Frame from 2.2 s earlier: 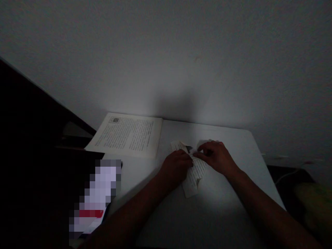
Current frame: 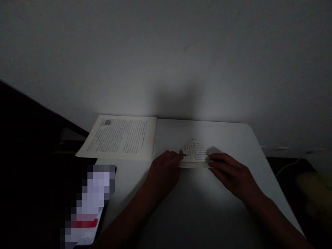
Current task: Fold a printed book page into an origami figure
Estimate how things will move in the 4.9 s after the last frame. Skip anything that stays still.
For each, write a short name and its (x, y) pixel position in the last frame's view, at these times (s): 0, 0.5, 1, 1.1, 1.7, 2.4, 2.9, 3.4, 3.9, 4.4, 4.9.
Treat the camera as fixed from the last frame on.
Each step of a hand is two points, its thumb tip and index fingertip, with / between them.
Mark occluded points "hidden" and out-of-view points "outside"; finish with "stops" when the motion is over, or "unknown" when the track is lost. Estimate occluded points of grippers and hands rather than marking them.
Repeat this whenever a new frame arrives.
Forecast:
left hand: (176, 167)/(183, 161) (181, 162)/(183, 154) (180, 159)/(178, 154) (180, 159)/(178, 154) (180, 159)/(178, 155) (180, 159)/(178, 155) (181, 159)/(178, 155) (180, 158)/(178, 156) (190, 162)/(179, 155) stops
right hand: (213, 170)/(208, 166) (210, 159)/(210, 155) (210, 158)/(210, 153) (210, 158)/(211, 152) (191, 161)/(198, 153) (197, 161)/(201, 150) (202, 162)/(203, 154) (202, 159)/(206, 158) (202, 158)/(205, 158) (200, 159)/(204, 158) (201, 162)/(202, 153)

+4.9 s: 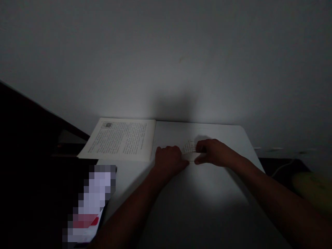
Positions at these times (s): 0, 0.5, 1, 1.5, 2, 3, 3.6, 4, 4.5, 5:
folded printed book page: (191, 154) (192, 153) (194, 152) (190, 152) (188, 152) (189, 149) (190, 149) (190, 148) (191, 148) (191, 144)
left hand: (187, 162)/(177, 156) (187, 162)/(177, 156) (187, 161)/(178, 155) (188, 160)/(177, 156) (181, 163)/(172, 159) (188, 170)/(190, 162) (190, 174)/(191, 159) (191, 173)/(191, 156) (190, 170)/(190, 153) (188, 162)/(189, 145)
right hand: (197, 162)/(198, 154) (202, 159)/(204, 151) (218, 157)/(220, 150) (190, 159)/(194, 161) (190, 159)/(194, 160) (192, 162)/(188, 163) (193, 169)/(191, 158) (194, 168)/(192, 154) (194, 164)/(191, 150) (193, 156)/(189, 143)

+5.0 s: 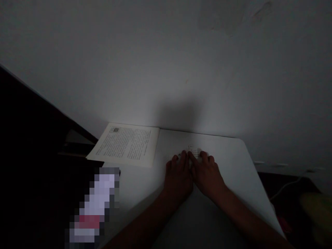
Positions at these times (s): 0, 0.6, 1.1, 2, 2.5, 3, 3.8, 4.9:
folded printed book page: (192, 154) (188, 154) (189, 155) (187, 155) (187, 157) (191, 154) (190, 151) (208, 142)
left hand: (189, 171)/(190, 154) (190, 171)/(190, 156) (189, 172)/(187, 156) (189, 175)/(182, 157) (179, 167)/(180, 154) (178, 158)/(174, 146) (182, 157)/(182, 155) (189, 159)/(186, 166)
right hand: (193, 166)/(190, 152) (190, 155)/(190, 144) (191, 155)/(192, 145) (190, 155)/(190, 144) (191, 152)/(192, 145) (195, 148)/(200, 144) (198, 146)/(201, 142) (196, 158)/(194, 172)

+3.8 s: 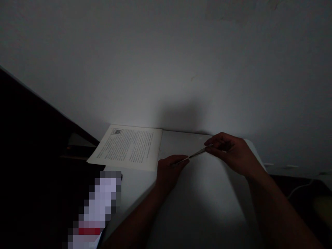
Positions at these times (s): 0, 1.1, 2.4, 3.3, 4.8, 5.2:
folded printed book page: (196, 154) (215, 144) (206, 148) (207, 160) (196, 190) (196, 195)
left hand: (187, 160)/(188, 158) (195, 162)/(193, 169) (198, 167)/(196, 183) (200, 173)/(188, 183) (195, 165)/(194, 170) (199, 169)/(197, 173)
right hand: (206, 148)/(208, 144) (203, 161)/(202, 176) (201, 165)/(201, 181) (211, 159)/(206, 158) (206, 165)/(202, 163) (204, 171)/(201, 168)

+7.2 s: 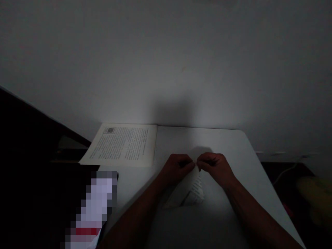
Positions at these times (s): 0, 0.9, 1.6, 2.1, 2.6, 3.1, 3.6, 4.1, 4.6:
folded printed book page: (188, 190) (191, 193) (192, 189) (191, 186) (191, 168) (200, 161) (192, 155) stops
left hand: (195, 164)/(192, 172) (196, 169)/(191, 174) (195, 164)/(193, 170) (193, 160)/(192, 168) (180, 148)/(179, 156) (183, 161)/(180, 165) (177, 159)/(173, 156) (184, 164)/(186, 164) (183, 166)/(186, 169)
right hand: (196, 163)/(197, 164) (197, 164)/(198, 165) (197, 164)/(197, 162) (198, 168)/(196, 157) (199, 160)/(197, 150) (203, 153)/(205, 143) (211, 147)/(210, 141) (208, 168)/(204, 160) (209, 170)/(202, 163)

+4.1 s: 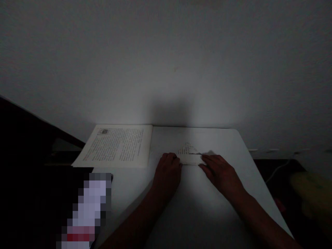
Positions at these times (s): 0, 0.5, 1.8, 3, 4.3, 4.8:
folded printed book page: (188, 156) (189, 155) (188, 152) (188, 154) (185, 152) (193, 144)
left hand: (179, 163)/(181, 164) (178, 166)/(181, 169) (188, 169)/(188, 155) (189, 170)/(189, 154) (181, 162)/(175, 144) (172, 152)/(169, 142)
right hand: (202, 167)/(198, 159) (204, 169)/(197, 162) (194, 167)/(190, 156) (195, 159)/(188, 145) (192, 162)/(193, 149) (203, 150)/(200, 147)

